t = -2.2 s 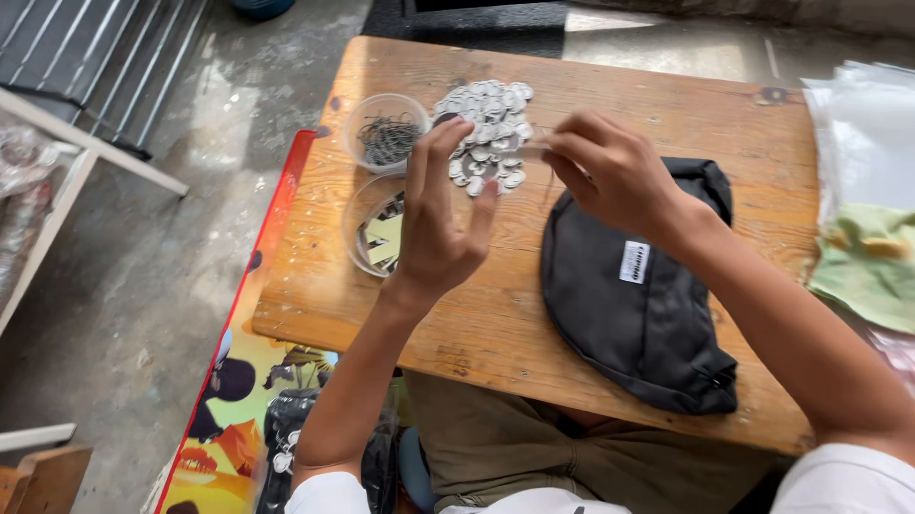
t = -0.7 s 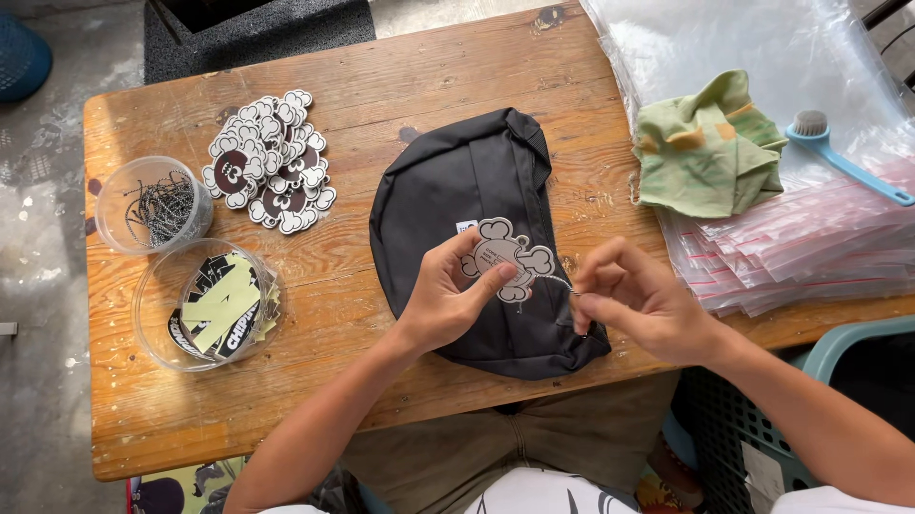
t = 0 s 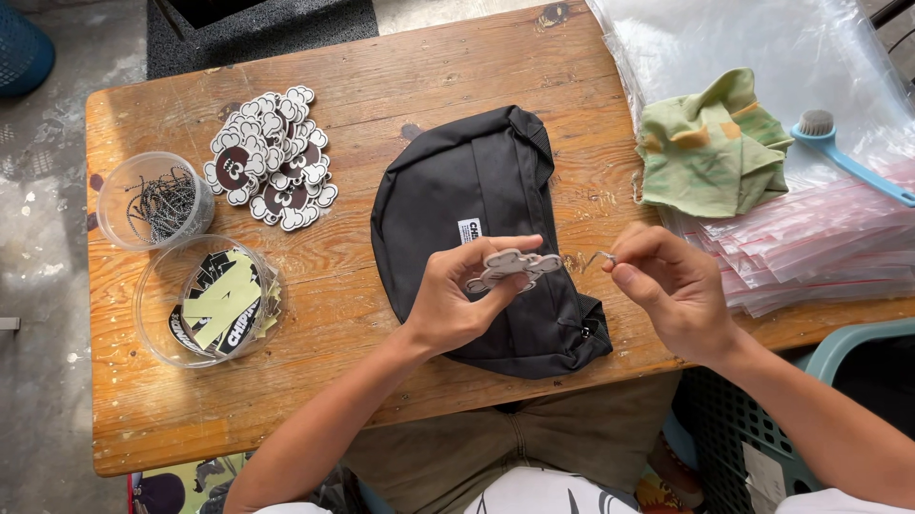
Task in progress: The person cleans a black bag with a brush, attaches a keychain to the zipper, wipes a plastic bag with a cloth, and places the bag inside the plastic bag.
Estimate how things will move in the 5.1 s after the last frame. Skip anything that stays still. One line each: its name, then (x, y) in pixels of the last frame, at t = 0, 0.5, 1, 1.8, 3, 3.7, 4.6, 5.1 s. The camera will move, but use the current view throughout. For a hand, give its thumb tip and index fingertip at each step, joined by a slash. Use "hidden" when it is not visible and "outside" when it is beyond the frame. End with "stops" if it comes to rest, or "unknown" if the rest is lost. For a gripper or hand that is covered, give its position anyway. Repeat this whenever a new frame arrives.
brown and white cartoon keychain tag: (510, 268) (513, 291) (518, 304) (528, 308) (529, 308) (535, 311) (521, 317) (537, 314)
metal ball chain: (589, 260) (574, 280) (560, 311) (560, 297) (556, 298) (556, 296) (560, 306) (565, 302)
left hand: (527, 276)/(515, 279) (539, 312)/(503, 295) (546, 336)/(515, 306) (546, 334)/(528, 309) (546, 333)/(533, 312) (544, 334)/(537, 309) (515, 361)/(552, 276) (556, 288)/(573, 255)
right hand: (618, 266)/(612, 265) (590, 309)/(594, 292) (571, 305)/(570, 297) (573, 297)/(567, 271) (563, 303)/(562, 277) (571, 295)/(563, 291) (582, 299)/(579, 304) (572, 305)/(568, 305)

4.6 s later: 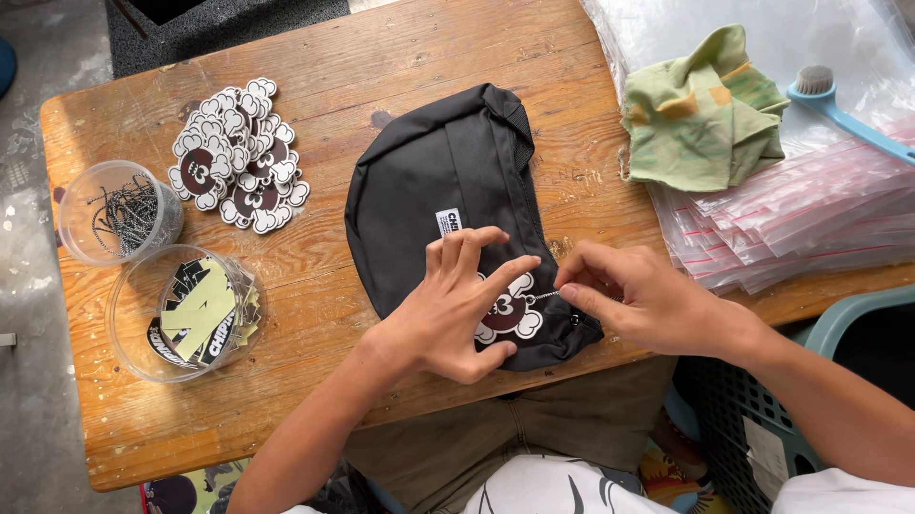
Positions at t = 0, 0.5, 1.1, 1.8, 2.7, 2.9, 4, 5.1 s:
brown and white cartoon keychain tag: (505, 308) (519, 306) (518, 305) (516, 301) (517, 291) stops
metal ball chain: (543, 296) (548, 292) (548, 288) (546, 281) (570, 266) (572, 263) (560, 268) (561, 276)
left hand: (501, 354)/(535, 263) (536, 278)/(553, 242) (535, 280)/(556, 257) (536, 271)/(553, 235) (545, 274)/(545, 276) (543, 274)/(545, 279) (550, 263)/(559, 264) (555, 275)/(565, 271)
right hand: (566, 287)/(563, 292) (555, 294)/(550, 295) (565, 293)/(546, 291) (562, 292)/(551, 285) (596, 263)/(585, 260) (606, 257)/(597, 256) (561, 318)/(568, 310) (585, 252)/(586, 254)

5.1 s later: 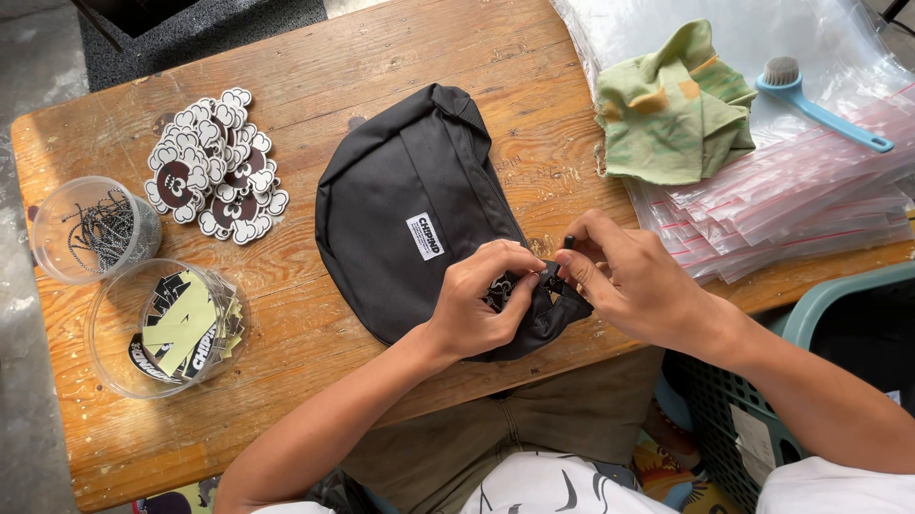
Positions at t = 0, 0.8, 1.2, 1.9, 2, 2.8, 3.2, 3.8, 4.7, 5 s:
brown and white cartoon keychain tag: (495, 293) (486, 293) (485, 293) (489, 294) (488, 295) (491, 296) (491, 296) (488, 295) (477, 299) (491, 297)
metal ball chain: (540, 274) (544, 282) (543, 282) (548, 286) (548, 286) (546, 290) (548, 290) (556, 291) (536, 289) (530, 288)
left hand: (535, 273)/(543, 269) (535, 277)/(535, 281) (534, 278)/(533, 282) (544, 284)/(542, 289) (544, 284)/(544, 286) (545, 283)/(540, 288) (547, 283)/(545, 285) (520, 272)/(544, 248) (503, 277)/(526, 221) (515, 273)/(533, 262)
right hand: (563, 249)/(564, 251) (562, 260)/(563, 258) (559, 264)/(561, 259) (556, 266)/(555, 262) (554, 267)/(556, 262) (552, 291)/(562, 285) (555, 296)/(569, 297) (561, 292)/(567, 300) (499, 294)/(506, 289) (532, 272)/(529, 276)

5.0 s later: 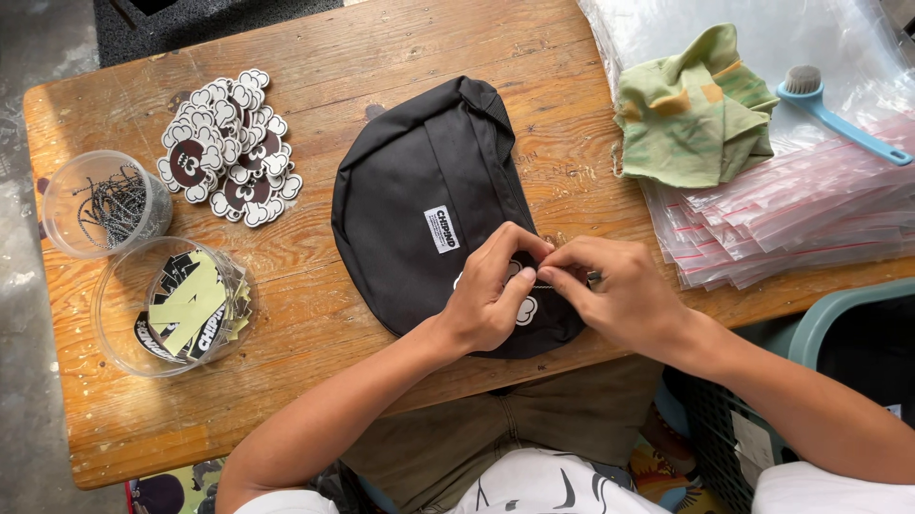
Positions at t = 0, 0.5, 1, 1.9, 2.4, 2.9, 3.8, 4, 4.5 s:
left hand: (529, 268)/(548, 258) (547, 267)/(545, 274) (554, 263)/(557, 265) (554, 262)/(557, 266) (553, 264)/(549, 273) (552, 265)/(553, 269) (551, 265)/(556, 271) stops
right hand: (546, 268)/(543, 272) (572, 271)/(553, 267) (568, 269)/(567, 228) (562, 265)/(568, 240) (565, 271)/(565, 255) (567, 269)/(565, 255) (568, 267)/(564, 258) (563, 266)/(551, 270) (565, 259)/(547, 260)

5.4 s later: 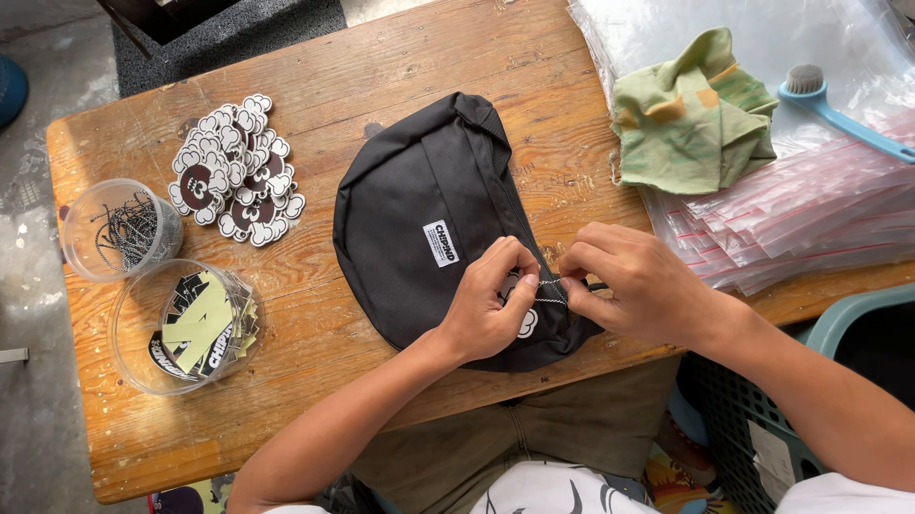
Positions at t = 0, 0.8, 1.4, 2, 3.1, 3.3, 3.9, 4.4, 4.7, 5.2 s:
right hand: (558, 274)/(574, 281) (555, 281)/(558, 296) (556, 271)/(565, 295) (557, 278)/(557, 284) (553, 284)/(562, 291) (557, 282)/(557, 292) (557, 285)/(559, 294) (561, 279)/(563, 288) stops

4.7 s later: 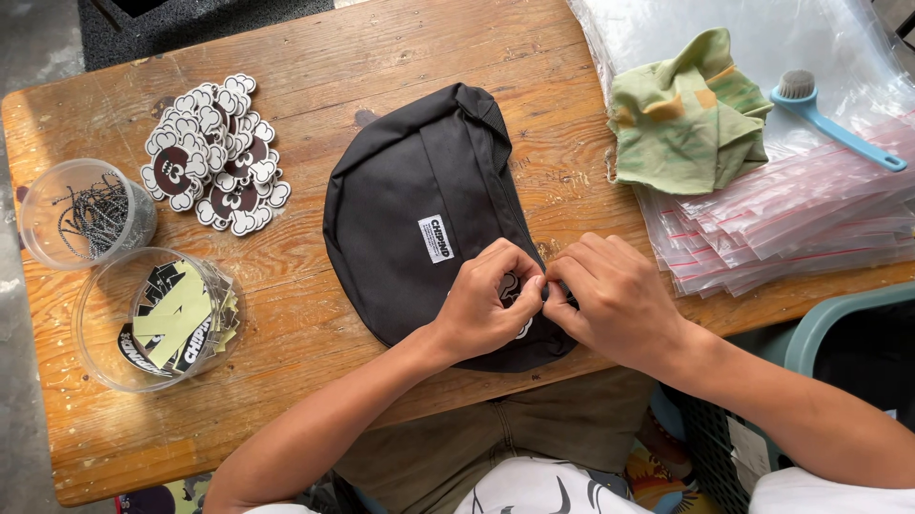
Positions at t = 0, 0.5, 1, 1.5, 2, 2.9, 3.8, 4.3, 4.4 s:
black waist bag: (435, 228) (435, 228) (435, 228) (435, 228) (435, 228) (526, 280) outside outside outside
brown and white cartoon keychain tag: (509, 296) (507, 295) (506, 294) (507, 293) (608, 325) (895, 417) stops
metal ball chain: (545, 293) (545, 293) (545, 291) (547, 290) (806, 382) stops
left hand: (541, 275)/(535, 287) (539, 274)/(534, 286) (539, 277)/(530, 289) (535, 278)/(525, 290) (516, 310)/(532, 287) (427, 433)/(424, 418) (882, 378)/(886, 380) (828, 299)/(868, 281) (763, 256)/(797, 236)
right hand: (556, 273)/(556, 284) (557, 279)/(559, 284) (560, 273)/(566, 296) (560, 276)/(566, 289) (514, 195)/(525, 186) (633, 183)/(633, 181) outside (889, 312)/outside (863, 213)/(890, 196)

